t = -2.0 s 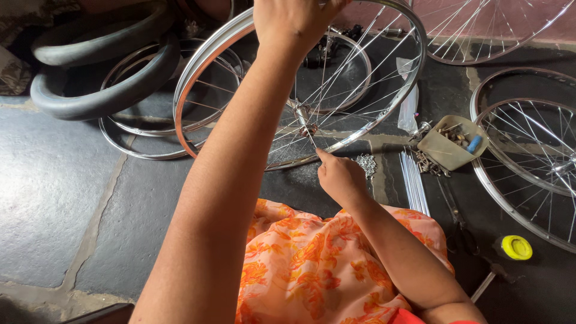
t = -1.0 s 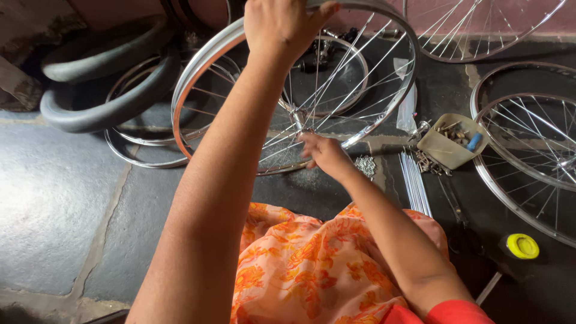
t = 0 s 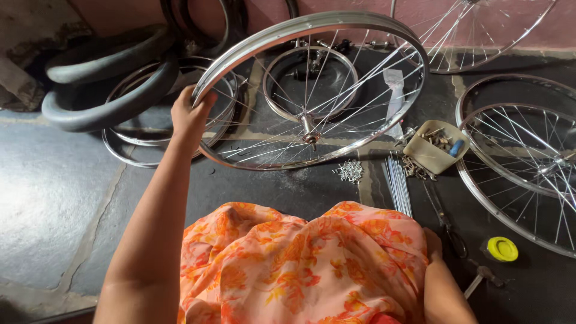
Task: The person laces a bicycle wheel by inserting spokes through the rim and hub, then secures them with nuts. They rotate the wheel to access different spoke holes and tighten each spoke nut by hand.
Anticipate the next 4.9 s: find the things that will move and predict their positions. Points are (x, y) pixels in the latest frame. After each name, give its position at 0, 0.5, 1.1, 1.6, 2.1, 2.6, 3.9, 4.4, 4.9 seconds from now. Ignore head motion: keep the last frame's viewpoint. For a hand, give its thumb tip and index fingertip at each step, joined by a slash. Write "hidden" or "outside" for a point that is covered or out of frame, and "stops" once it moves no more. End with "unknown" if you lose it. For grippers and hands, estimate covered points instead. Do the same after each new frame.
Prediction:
partly laced silver bicycle wheel: (308, 92) (290, 102) (281, 96) (286, 95) (286, 93) (286, 93) hidden hidden (286, 98)
thin steel spoke: hidden hidden (435, 195) (328, 175) (309, 161) (306, 162) hidden hidden hidden
thin steel spoke: hidden (360, 190) (360, 190) (360, 190) (360, 190) (360, 190) (367, 191) (371, 188) (447, 215)
left hand: (215, 94)/(206, 90) (226, 62)/(205, 62) (264, 42)/(248, 37) (261, 59)/(252, 38) stops
right hand: (407, 225)/(414, 225) (414, 231)/(422, 228) (470, 213)/(470, 217) (365, 214)/(373, 214) (327, 190)/(332, 190) (324, 190)/(329, 191) (373, 201)/(376, 198) (376, 197)/(378, 197) (467, 202)/(472, 200)

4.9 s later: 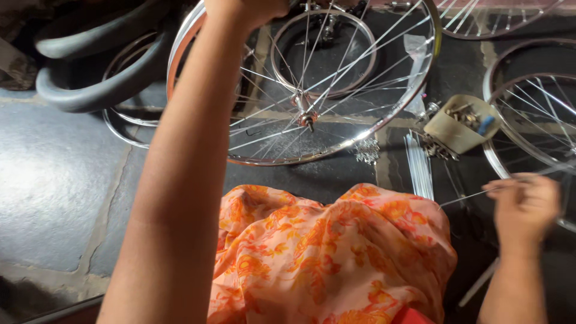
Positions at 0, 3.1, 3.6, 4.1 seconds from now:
partly laced silver bicycle wheel: (304, 70) hidden hidden (293, 72)
thin steel spoke: (472, 194) (320, 160) (309, 129) hidden
right hand: (499, 183)/(505, 181) (334, 186)/(327, 173) (321, 140)/(321, 125) (426, 170)/(431, 162)

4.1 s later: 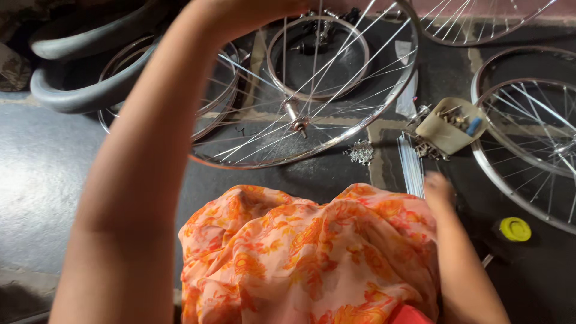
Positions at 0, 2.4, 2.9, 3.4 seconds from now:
thin steel spoke: hidden (320, 132) (296, 90) hidden
right hand: (418, 173)/(422, 165) (339, 160)/(335, 150) (297, 118)/(308, 90) (422, 176)/(429, 166)

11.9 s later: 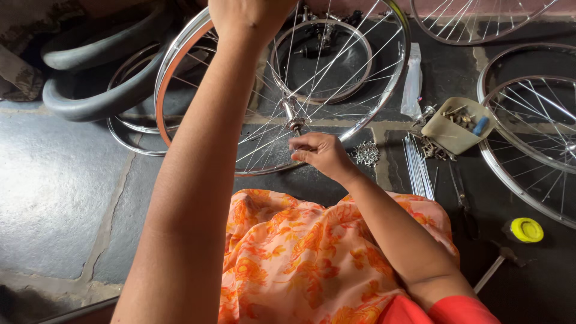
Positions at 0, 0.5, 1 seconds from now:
right hand: (295, 156)/(290, 142) (317, 131)/(328, 122) (435, 210)/(438, 209)

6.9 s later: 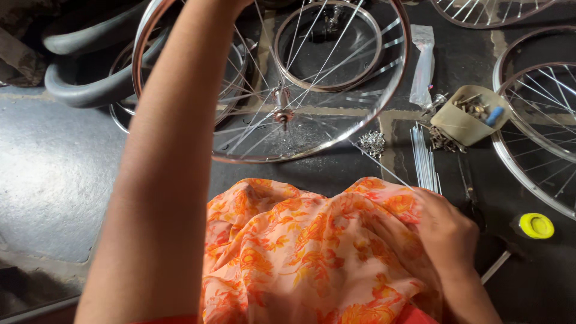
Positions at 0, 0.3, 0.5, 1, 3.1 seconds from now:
partly laced silver bicycle wheel: hidden hidden (274, 74) (245, 90) hidden
thin steel spoke: (383, 167) (440, 193) (464, 173) (466, 186) hidden
right hand: (426, 201)/(419, 190) (486, 222)/(477, 212) (494, 209)/(489, 196) (451, 203)/(466, 194) (302, 124)/(296, 118)

